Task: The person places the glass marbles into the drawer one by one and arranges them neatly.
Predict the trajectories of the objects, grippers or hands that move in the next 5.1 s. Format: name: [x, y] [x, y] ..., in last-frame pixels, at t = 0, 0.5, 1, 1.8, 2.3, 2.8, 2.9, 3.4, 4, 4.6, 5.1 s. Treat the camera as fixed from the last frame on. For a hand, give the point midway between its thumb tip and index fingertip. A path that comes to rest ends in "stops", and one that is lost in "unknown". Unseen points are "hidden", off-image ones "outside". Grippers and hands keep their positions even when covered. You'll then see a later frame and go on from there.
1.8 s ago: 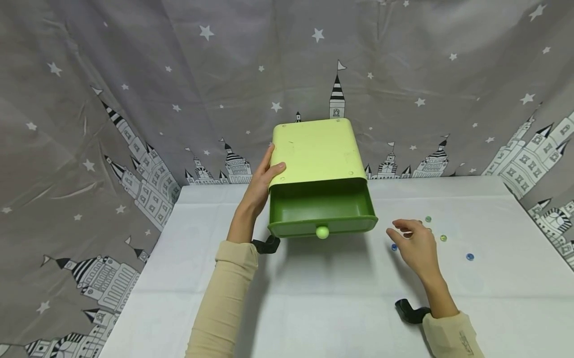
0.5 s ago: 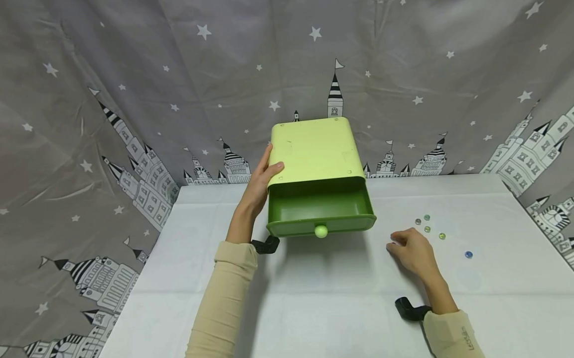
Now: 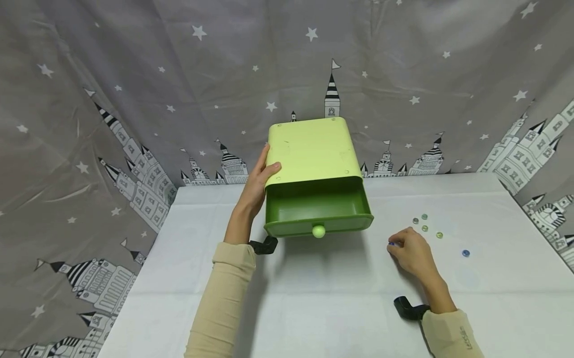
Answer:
dark blue glass marble: [391, 244] [391, 244] [391, 244] [390, 240] [389, 234] [389, 230] [388, 227] [388, 222] [389, 219] [382, 205] [374, 197]
right hand: [379, 244] [379, 245] [378, 244] [377, 239] [375, 233] [376, 229] [376, 228] [376, 222] [376, 219] [367, 205] [359, 197]

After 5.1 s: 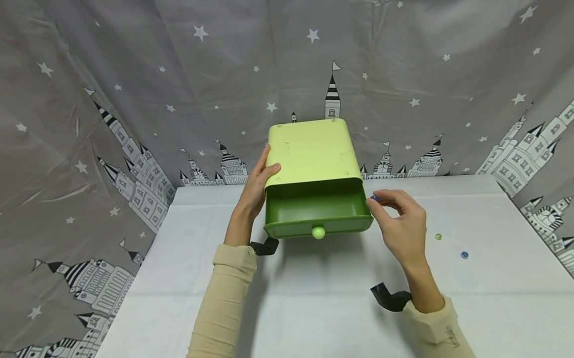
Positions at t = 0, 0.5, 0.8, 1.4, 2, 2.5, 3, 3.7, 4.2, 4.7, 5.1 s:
dark blue glass marble: [374, 198] [347, 196] [330, 197] [325, 193] hidden hidden hidden hidden hidden hidden hidden
right hand: [359, 198] [332, 197] [315, 198] [311, 193] [313, 193] [318, 194] [336, 193] [364, 191] [373, 195] [383, 200] [391, 205]

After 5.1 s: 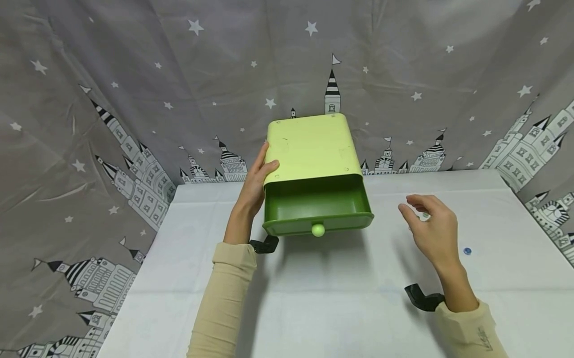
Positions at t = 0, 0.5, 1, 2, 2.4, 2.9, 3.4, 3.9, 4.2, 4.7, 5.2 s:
right hand: [392, 202] [407, 209] [415, 212] [454, 228] [459, 241] [457, 247] stops

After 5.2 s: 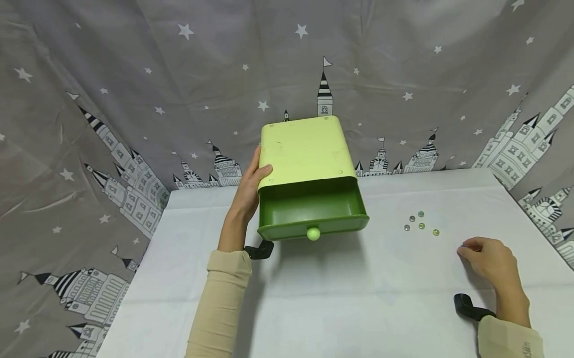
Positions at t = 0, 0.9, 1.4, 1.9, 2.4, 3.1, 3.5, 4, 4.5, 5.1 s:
blue glass marble: [462, 246] [461, 234] [458, 217] [445, 214] [423, 212] [387, 201] [365, 201] [347, 199] [341, 200] [339, 202]
right hand: [452, 246] [447, 235] [444, 218] [432, 215] [410, 214] [374, 203] [352, 203] [334, 202] stops

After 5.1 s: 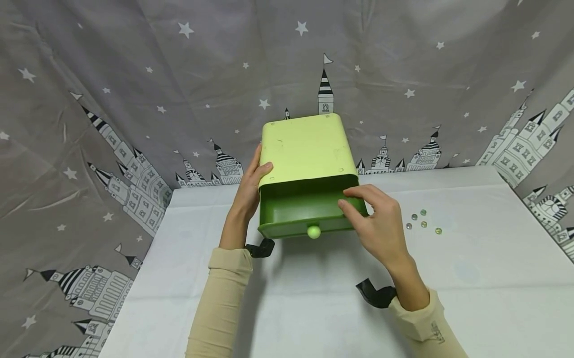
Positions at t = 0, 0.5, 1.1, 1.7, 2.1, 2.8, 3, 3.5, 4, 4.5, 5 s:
right hand: [331, 200] [336, 203] [355, 204] [371, 199] [383, 195] [391, 201] [392, 203] [392, 209] [394, 215] [399, 219] [398, 222]

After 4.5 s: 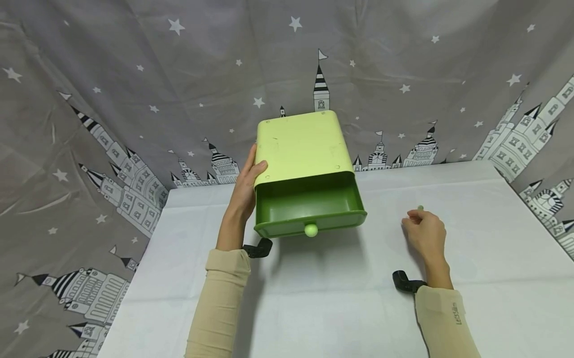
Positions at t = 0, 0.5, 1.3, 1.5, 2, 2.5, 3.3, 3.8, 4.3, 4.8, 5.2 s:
clear glass marble: hidden hidden hidden hidden hidden hidden [405, 211] [409, 201] [410, 196] [400, 197] [391, 199]
right hand: [396, 216] [396, 219] [396, 221] [395, 222] [393, 221] [392, 220] [392, 212] [395, 202] [396, 196] [387, 198] [377, 201]

